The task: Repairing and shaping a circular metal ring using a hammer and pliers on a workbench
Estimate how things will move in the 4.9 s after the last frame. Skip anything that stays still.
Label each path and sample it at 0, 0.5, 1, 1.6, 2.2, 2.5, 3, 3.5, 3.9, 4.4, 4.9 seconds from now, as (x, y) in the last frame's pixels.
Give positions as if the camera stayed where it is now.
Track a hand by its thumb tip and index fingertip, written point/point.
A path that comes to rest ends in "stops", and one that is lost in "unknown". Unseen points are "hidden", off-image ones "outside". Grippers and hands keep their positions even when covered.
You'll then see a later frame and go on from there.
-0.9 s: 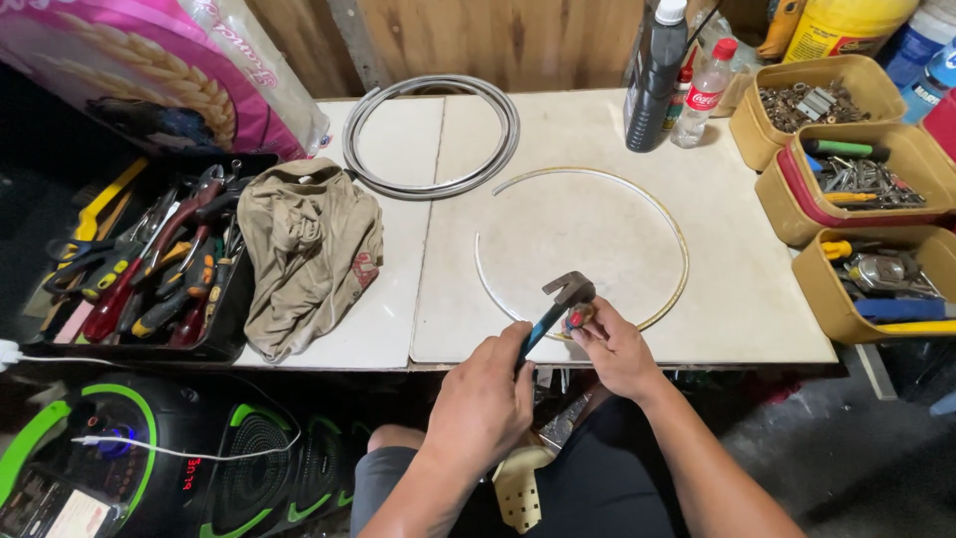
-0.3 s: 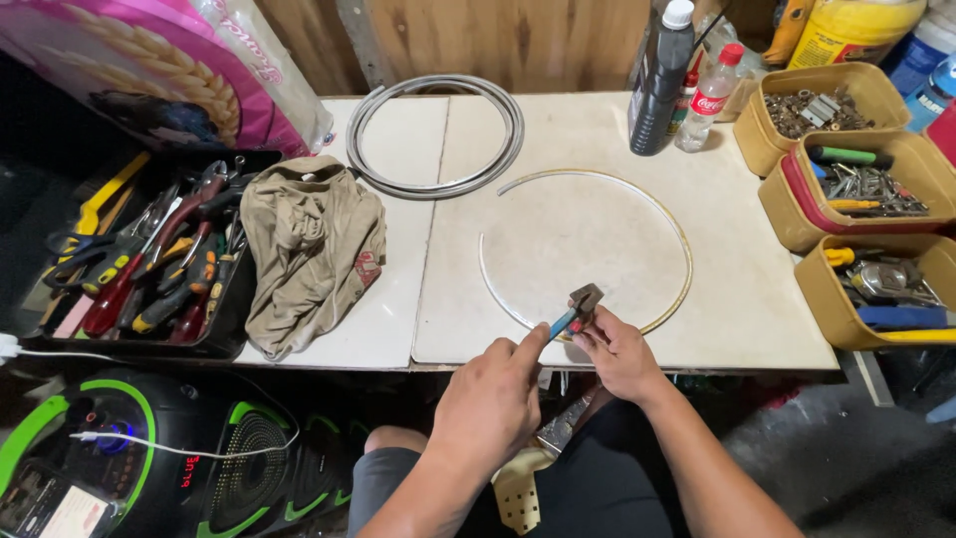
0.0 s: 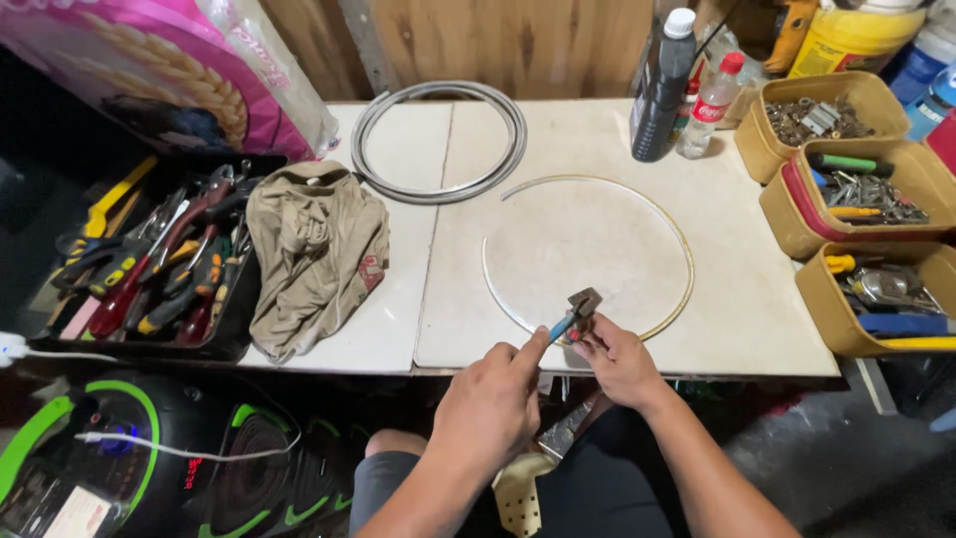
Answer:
claw hammer with blue handle: (559, 330) (562, 327) (561, 330) (565, 326) (557, 336) (557, 339) (558, 321) (559, 314) (531, 319) (516, 344) (514, 347)
short punch tool with red handle: (577, 332) (581, 326) (582, 328) (581, 328) (579, 334) (579, 334) (579, 333) (577, 328) (577, 330) (589, 312) (590, 318)
left hand: (528, 386)/(542, 328) (534, 383)/(545, 328) (536, 385)/(545, 331) (535, 384)/(549, 325) (532, 395)/(541, 335) (532, 402)/(543, 338) (529, 386)/(537, 322) (533, 372)/(541, 319) (524, 374)/(520, 322) (502, 391)/(506, 346) (503, 393)/(504, 346)
right hand: (578, 342)/(568, 330) (579, 337)/(573, 319) (579, 340)/(573, 325) (577, 342)/(570, 316) (577, 346)/(569, 325) (577, 342)/(567, 320) (579, 343)/(570, 330) (583, 342)/(569, 325) (580, 342)/(566, 316) (585, 311)/(583, 307) (585, 325)/(588, 306)

